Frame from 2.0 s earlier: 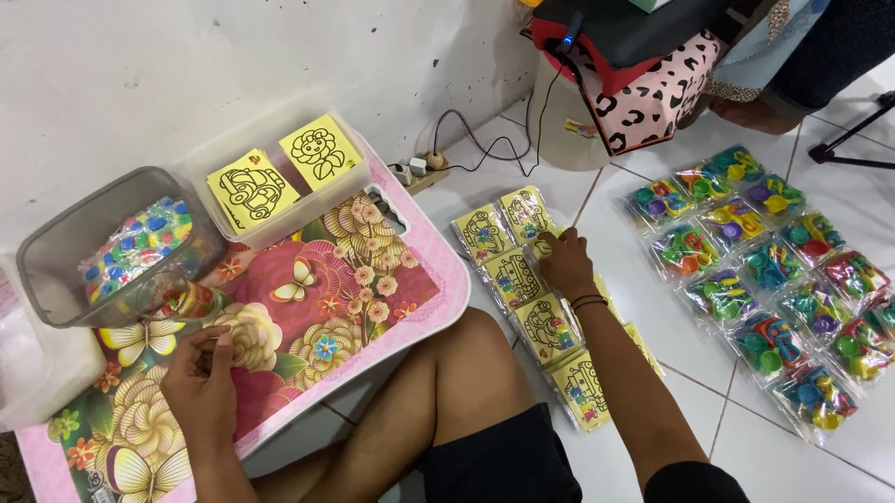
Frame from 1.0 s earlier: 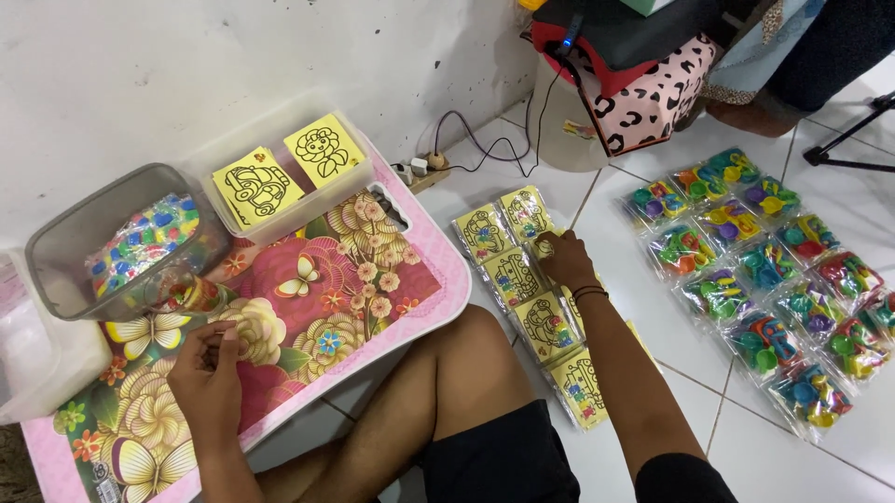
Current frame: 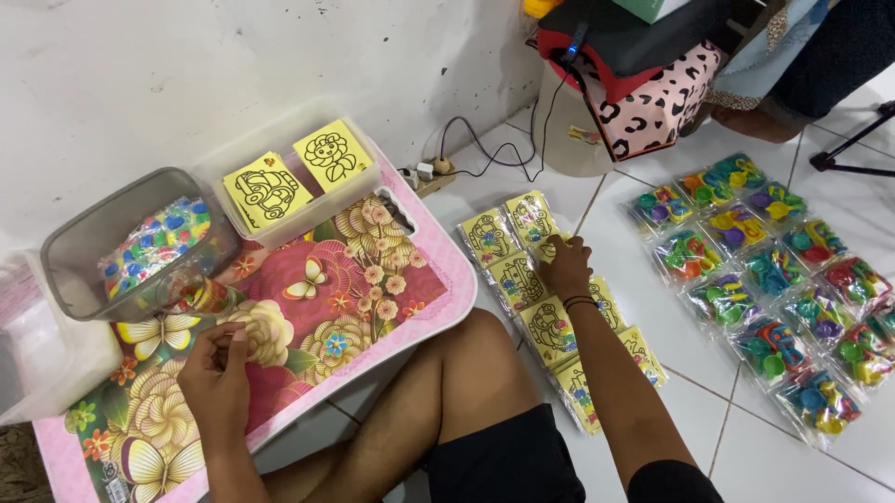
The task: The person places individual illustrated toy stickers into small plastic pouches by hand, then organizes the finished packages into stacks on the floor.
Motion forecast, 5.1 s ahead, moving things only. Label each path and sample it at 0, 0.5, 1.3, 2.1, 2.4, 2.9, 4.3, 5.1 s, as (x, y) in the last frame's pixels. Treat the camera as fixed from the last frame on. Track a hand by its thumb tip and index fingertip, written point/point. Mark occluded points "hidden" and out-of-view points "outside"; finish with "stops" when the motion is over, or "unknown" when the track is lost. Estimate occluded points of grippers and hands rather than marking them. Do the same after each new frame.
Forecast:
packaged yellow sticker card: (557, 256) (564, 258) (563, 261) (559, 261) (561, 262) (554, 235) (528, 208) (531, 214)
right hand: (542, 265)/(549, 242) (534, 259)/(538, 236) (496, 287)/(503, 254) (566, 265)/(553, 239) (572, 256)/(563, 241) (564, 215)/(558, 217) (530, 223)/(523, 205) (465, 261)/(465, 249)

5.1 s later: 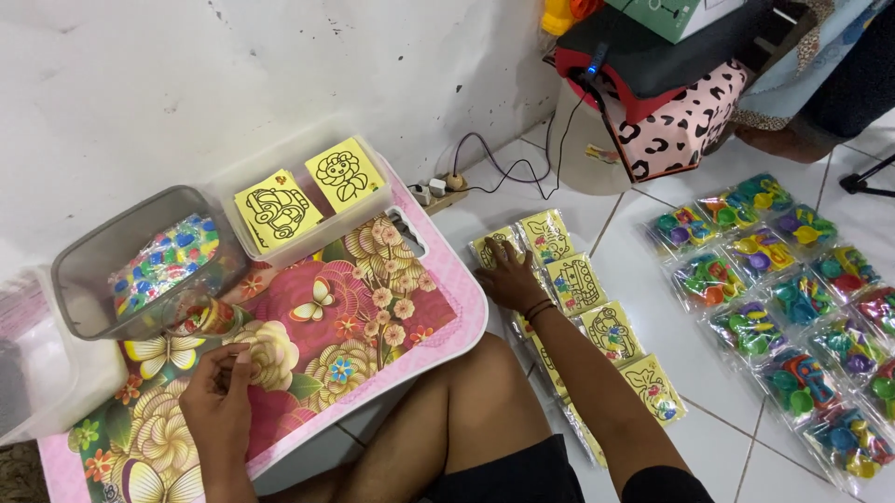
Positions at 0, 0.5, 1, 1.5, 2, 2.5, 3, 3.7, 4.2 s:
left hand: (247, 358)/(246, 349) (244, 358)/(244, 348) (245, 357)/(246, 347) (245, 357)/(246, 347) (243, 356)/(245, 347) (246, 354)/(248, 345) (247, 353)/(249, 342) (228, 367)/(229, 357) (171, 382)/(181, 370)
right hand: (477, 282)/(477, 270) (483, 281)/(484, 266) (534, 249)/(542, 214) (537, 243)/(555, 217) (494, 266)/(487, 242) (503, 269)/(495, 239) (508, 230)/(515, 194) (229, 323)/(275, 326) (270, 314)/(306, 319)

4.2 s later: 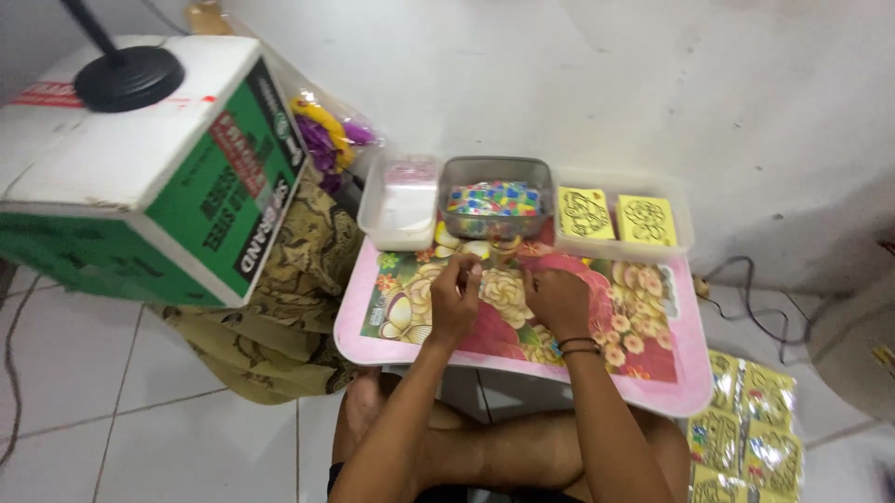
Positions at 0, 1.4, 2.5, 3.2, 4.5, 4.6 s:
clear plastic pouch: hidden hidden (559, 271) (525, 268) stops
left hand: (476, 267)/(483, 265) (416, 216)/(410, 217) (521, 287)/(531, 280) (480, 266)/(476, 256) (499, 278)/(495, 278) (502, 278)/(497, 280)
right hand: (528, 275)/(541, 297) (534, 279)/(548, 297) (620, 267)/(585, 267) (567, 274)/(569, 270) (570, 276)/(561, 288) (570, 274)/(553, 286)

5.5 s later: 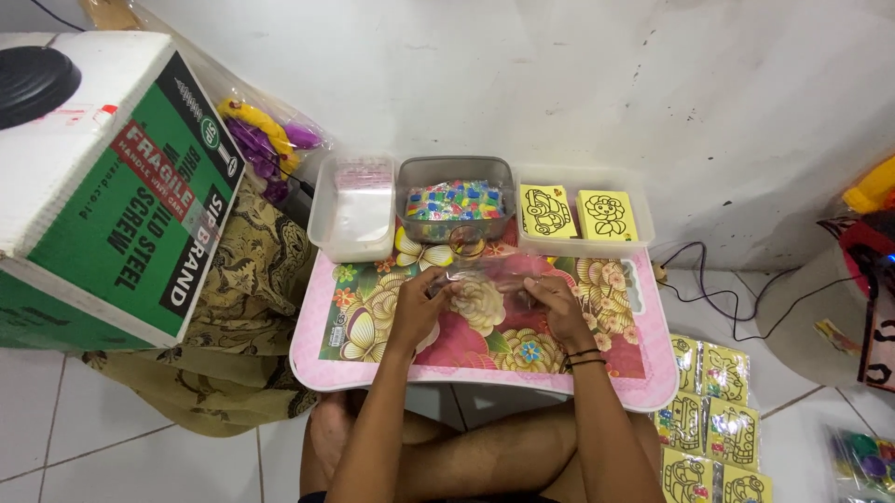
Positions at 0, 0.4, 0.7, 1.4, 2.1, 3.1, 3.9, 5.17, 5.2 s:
yellow car sticker card: (545, 211) (545, 211) (545, 211) (545, 211) (545, 211) (550, 204) (542, 266) (557, 267) (557, 267)
left hand: (462, 286)/(460, 281) (463, 278)/(462, 282) (468, 290)/(462, 286) (459, 282)/(456, 285) (453, 275)/(449, 280) (444, 277)/(444, 278) (450, 275)/(446, 276) (458, 281)/(454, 282) (458, 281)/(454, 282)
right hand: (534, 281)/(532, 308) (537, 272)/(518, 286) (530, 273)/(512, 294) (557, 265)/(519, 266) (581, 239)/(580, 233) (559, 220)/(580, 214) (574, 251)/(568, 249) (585, 272)/(605, 254) (585, 272)/(605, 254)

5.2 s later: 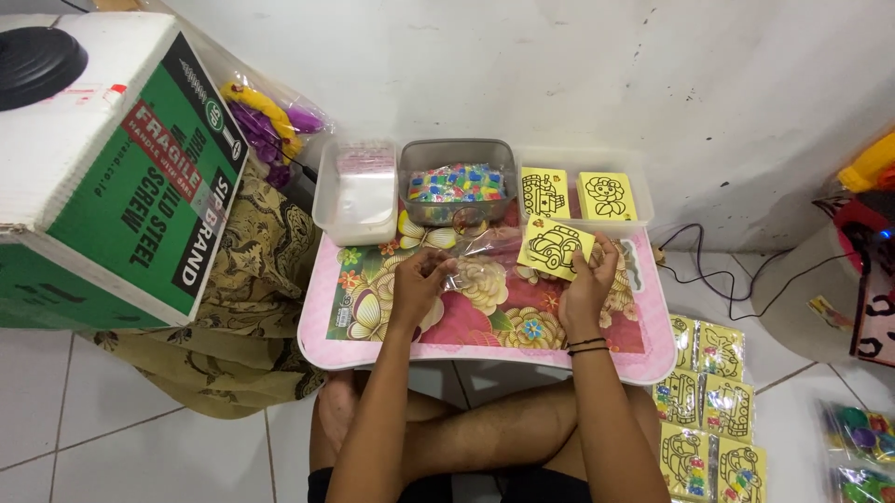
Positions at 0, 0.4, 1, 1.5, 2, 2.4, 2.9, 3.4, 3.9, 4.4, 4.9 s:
yellow car sticker card: (554, 247) (553, 250) (550, 250) (546, 256) (540, 258) (529, 264) (520, 261) (508, 270) (494, 271) (489, 271) (483, 273)
right hand: (581, 252)/(601, 234) (579, 253)/(599, 232) (577, 250)/(596, 231) (576, 249)/(590, 228) (573, 246)/(581, 227) (538, 258)/(563, 228) (536, 255)/(558, 225) (525, 265)/(537, 253) (525, 264)/(537, 252) (522, 267)/(531, 253) (518, 271)/(522, 260)

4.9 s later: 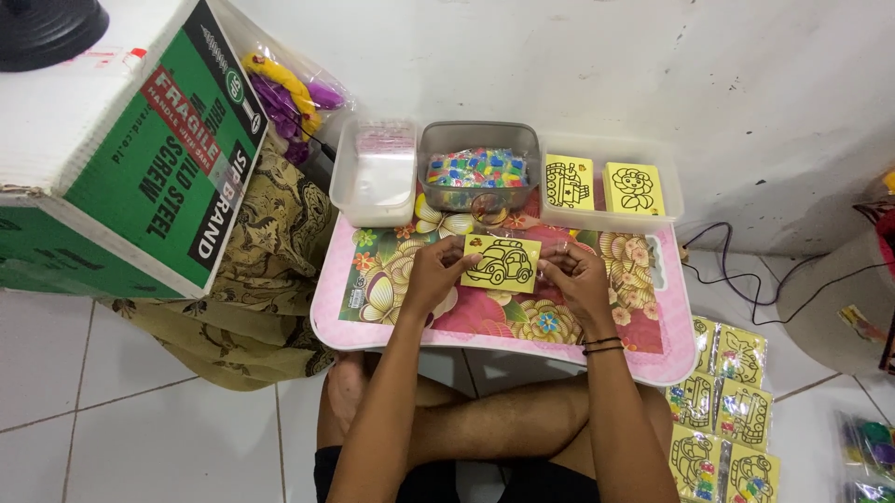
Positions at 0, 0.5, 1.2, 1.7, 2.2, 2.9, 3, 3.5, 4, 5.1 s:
yellow car sticker card: (501, 264) (494, 262) (490, 263) (490, 262) (482, 254) (486, 260) (486, 260) (481, 255) stops
small colorful paint strip: hidden hidden hidden hidden hidden hidden hidden hidden (500, 167) (539, 256)
left hand: (477, 258)/(476, 253) (481, 253)/(466, 253) (472, 259)/(475, 243) (466, 255)/(469, 235) (460, 249)/(460, 225) (463, 252)/(468, 235) (463, 252)/(469, 236) (459, 243)/(468, 230) (455, 242)/(463, 235) (462, 252)/(463, 246)
right hand: (537, 264)/(541, 252) (545, 261)/(532, 252) (544, 263)/(531, 254) (565, 253)/(560, 261) (580, 245)/(575, 253) (524, 161)/(521, 154) (516, 159)/(512, 152) (501, 165)/(477, 156) (500, 163)/(506, 158) (530, 265)/(534, 249)

